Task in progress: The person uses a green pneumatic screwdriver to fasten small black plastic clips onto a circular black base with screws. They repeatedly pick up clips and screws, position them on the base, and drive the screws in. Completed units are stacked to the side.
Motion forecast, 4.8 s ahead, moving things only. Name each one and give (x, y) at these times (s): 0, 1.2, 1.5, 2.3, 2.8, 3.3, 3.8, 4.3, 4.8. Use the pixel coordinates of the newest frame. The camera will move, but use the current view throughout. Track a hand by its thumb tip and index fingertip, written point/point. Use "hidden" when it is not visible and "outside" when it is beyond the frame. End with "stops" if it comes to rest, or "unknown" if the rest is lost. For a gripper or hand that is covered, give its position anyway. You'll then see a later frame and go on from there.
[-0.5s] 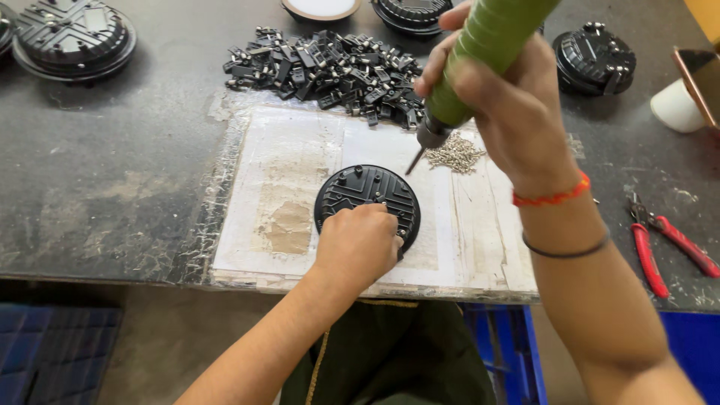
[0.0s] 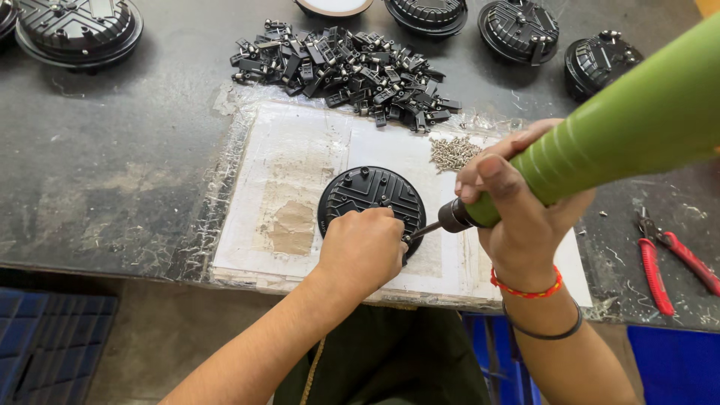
green pneumatic screwdriver: (585, 146) (575, 187) (562, 100) (516, 40) (516, 40) (516, 40) (516, 40) (520, 43) (585, 111)
left hand: (401, 247)/(388, 245) (401, 253)/(399, 258) (403, 253)/(392, 237) (402, 250)/(382, 211) stops
right hand: (491, 159)/(518, 153) (468, 193)/(503, 174) (462, 162)/(483, 140) (485, 178)/(484, 172) (477, 184)/(477, 176) (421, 239)/(415, 230) (408, 240)/(400, 230) (437, 69)/(459, 64) (468, 154)/(490, 144)

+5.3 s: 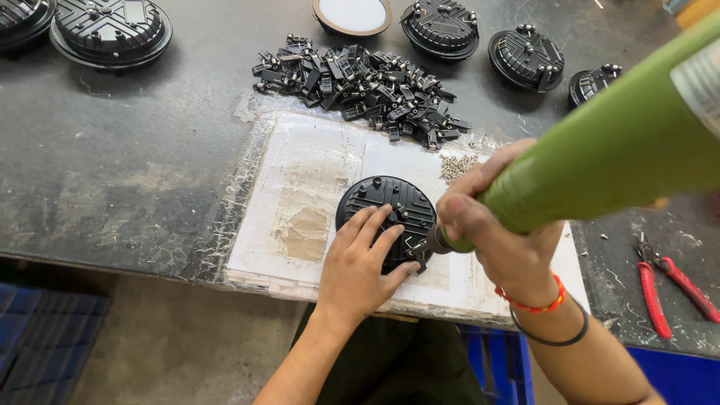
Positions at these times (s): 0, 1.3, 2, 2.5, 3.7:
green pneumatic screwdriver: (579, 158) (570, 63) (570, 63) (619, 132) (607, 182)
circular black base: (386, 223) (422, 268) (386, 228) stops
left hand: (413, 266)/(397, 227) (427, 285)/(399, 262) (368, 178)/(361, 171) (363, 141)/(355, 113) (371, 148)/(356, 145)
right hand: (455, 199)/(487, 176) (473, 189)/(450, 181) (471, 126)/(515, 64) (478, 179)/(510, 146) (482, 197)/(516, 176)

